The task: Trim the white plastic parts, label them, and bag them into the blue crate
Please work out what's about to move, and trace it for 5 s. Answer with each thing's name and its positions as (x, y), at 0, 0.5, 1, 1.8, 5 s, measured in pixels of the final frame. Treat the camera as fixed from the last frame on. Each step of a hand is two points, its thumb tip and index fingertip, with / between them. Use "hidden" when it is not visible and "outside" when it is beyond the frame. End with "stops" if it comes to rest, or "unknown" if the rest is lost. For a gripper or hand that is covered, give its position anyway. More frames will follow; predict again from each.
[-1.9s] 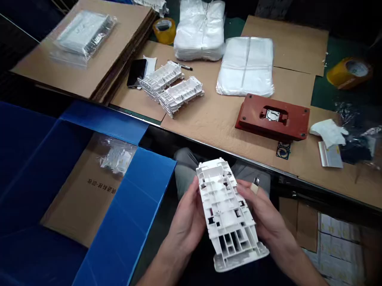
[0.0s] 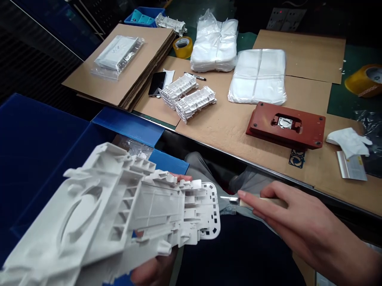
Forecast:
cream-handled trimming knife: (254, 202) (254, 206) (248, 193) (259, 191) (265, 205)
right hand: (263, 214)/(239, 193) (267, 217)/(238, 208) (259, 204)/(240, 195) (243, 193)/(238, 196) (265, 215)/(239, 199)

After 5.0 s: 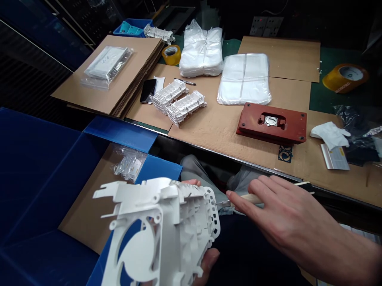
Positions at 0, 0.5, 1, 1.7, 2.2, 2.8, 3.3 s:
white molded plastic part: hidden hidden (155, 199) (166, 200) (211, 203) (214, 208) (214, 207)
cream-handled trimming knife: (254, 198) (255, 194) (244, 186) (251, 192) (254, 184) (236, 200) (235, 199)
right hand: (255, 207)/(231, 195) (252, 207)/(232, 197) (249, 187)/(240, 191) (240, 194)/(234, 184) (246, 201)/(223, 198) outside/(213, 246) (237, 282)/(211, 243)

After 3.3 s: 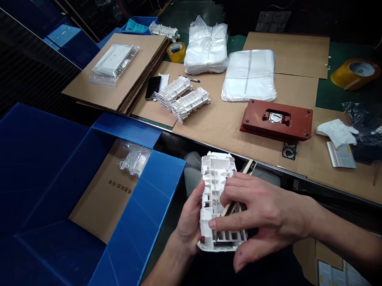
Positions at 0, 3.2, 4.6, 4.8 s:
white molded plastic part: (215, 199) (199, 173) (192, 191) (192, 192)
cream-handled trimming knife: (236, 191) (266, 189) (246, 203) (246, 203)
left hand: (206, 179)/(229, 176) (174, 179)/(187, 159) (170, 202)/(184, 172) (169, 204)/(182, 173)
right hand: (235, 267)/(211, 231) (252, 187)/(249, 171) (239, 216)/(242, 190) (235, 220)/(241, 190)

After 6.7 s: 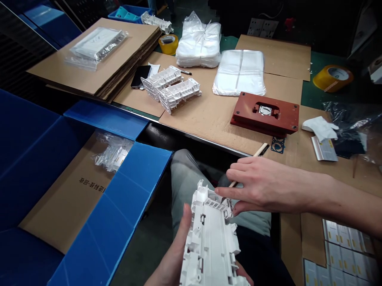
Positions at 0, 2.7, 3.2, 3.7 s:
cream-handled trimming knife: (244, 173) hidden hidden (347, 208)
thin wooden swab: (355, 168) (357, 169) outside (285, 176)
right hand: (234, 215)/(218, 193) (367, 175)/(371, 180) outside (319, 189)/(307, 185)

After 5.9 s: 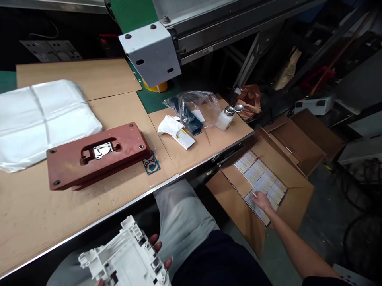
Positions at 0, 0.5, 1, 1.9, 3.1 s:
cream-handled trimming knife: hidden (269, 207) (254, 210) outside outside
metal plate with yellow strips: (255, 202) (252, 201) (238, 194) outside outside
right hand: (250, 195)/(252, 192) (243, 201)/(243, 197) (241, 200)/(243, 193) outside outside

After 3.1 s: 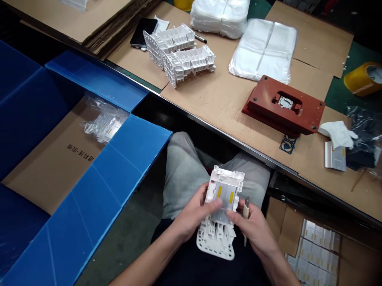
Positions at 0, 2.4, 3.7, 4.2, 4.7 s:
white molded plastic part: (221, 213) (206, 194) (208, 199) stops
cream-handled trimming knife: (246, 213) (324, 146) (255, 215) (255, 214) (253, 212)
metal plate with yellow strips: (224, 202) (210, 202) hidden hidden hidden
black square cutout piece: (288, 144) (288, 144) (213, 201) stops
left hand: (224, 201)/(220, 185) (214, 194)/(205, 186) (213, 201)/(203, 204) stops
right hand: (228, 211)/(221, 198) (318, 146)/(313, 142) (228, 204)/(233, 185) stops

